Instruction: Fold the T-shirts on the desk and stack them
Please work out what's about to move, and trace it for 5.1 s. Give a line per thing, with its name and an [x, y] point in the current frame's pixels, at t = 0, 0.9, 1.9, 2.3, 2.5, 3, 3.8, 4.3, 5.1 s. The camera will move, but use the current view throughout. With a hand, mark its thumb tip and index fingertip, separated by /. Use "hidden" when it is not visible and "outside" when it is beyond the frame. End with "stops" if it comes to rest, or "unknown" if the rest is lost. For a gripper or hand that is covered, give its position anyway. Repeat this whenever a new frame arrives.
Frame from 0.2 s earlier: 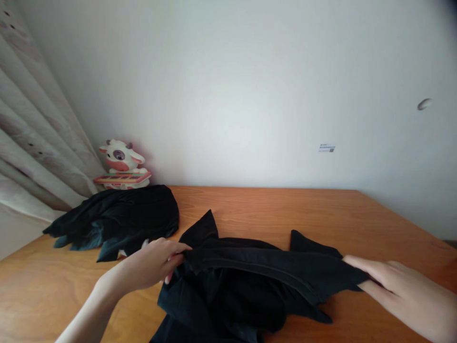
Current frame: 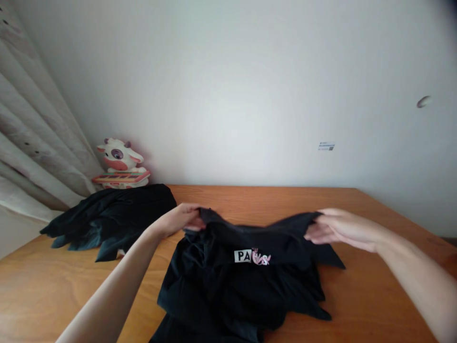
black T-shirt with white and pink logo: [241, 281] [244, 250] [244, 249] [245, 248] [244, 247] [245, 249] [245, 248] [244, 251] [252, 251]
left hand: [206, 214]/[209, 211] [244, 235]/[234, 220] unknown
right hand: [309, 221]/[302, 220] [294, 221]/[299, 213] unknown

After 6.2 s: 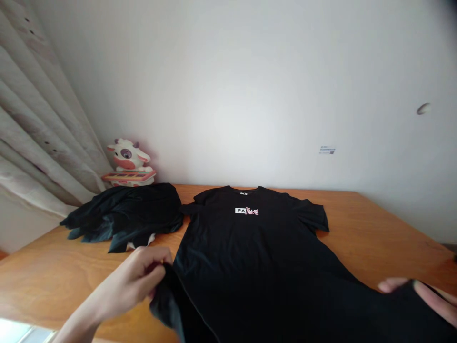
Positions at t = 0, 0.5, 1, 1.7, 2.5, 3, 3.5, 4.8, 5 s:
left hand: [171, 265]/[168, 274] [200, 265]/[204, 263] [190, 232]/[184, 231] [192, 227]/[194, 226] [187, 217]/[190, 203] [190, 208]/[187, 209] [191, 204]/[192, 196] [190, 199]/[187, 198] [206, 189]/[201, 189]

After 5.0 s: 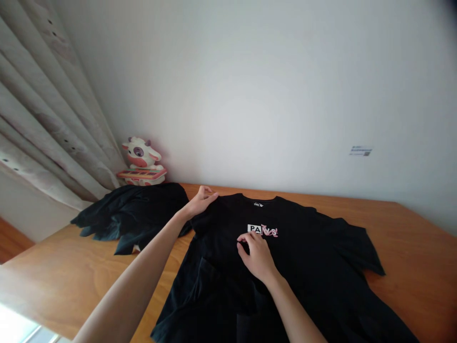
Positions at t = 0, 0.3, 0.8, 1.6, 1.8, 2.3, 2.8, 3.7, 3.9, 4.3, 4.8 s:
left hand: [215, 192]/[211, 192] [221, 207]/[211, 206] [222, 235]/[221, 214] [211, 229]/[212, 232] [210, 228]/[210, 232] [215, 238]/[212, 243] [214, 233]/[212, 235] [221, 232]/[225, 227] [238, 219]/[236, 210] [237, 212]/[234, 205] [252, 220]/[250, 213]
right hand: [240, 243]/[238, 241] [241, 241]/[240, 234] [241, 240]/[241, 235] [233, 217]/[232, 209] [236, 218]/[239, 204] [250, 215]/[246, 211] [250, 221]/[247, 216] [232, 254]/[228, 242] [233, 253]/[228, 243] [231, 255]/[227, 243] [235, 246]/[240, 257]

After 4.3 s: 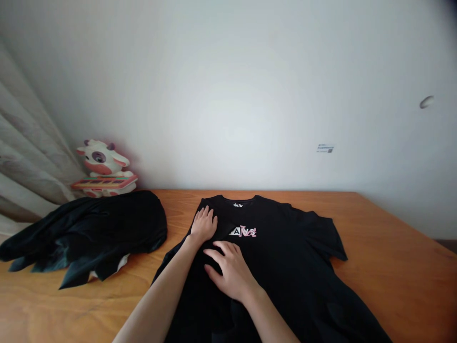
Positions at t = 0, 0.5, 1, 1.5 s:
left hand: [216, 217]/[213, 210] [232, 224]/[229, 216] [206, 209]/[211, 208] [213, 206]/[215, 209]
right hand: [208, 267]/[203, 254] [213, 255]/[217, 266] [214, 255]/[213, 258] [213, 257]/[213, 260]

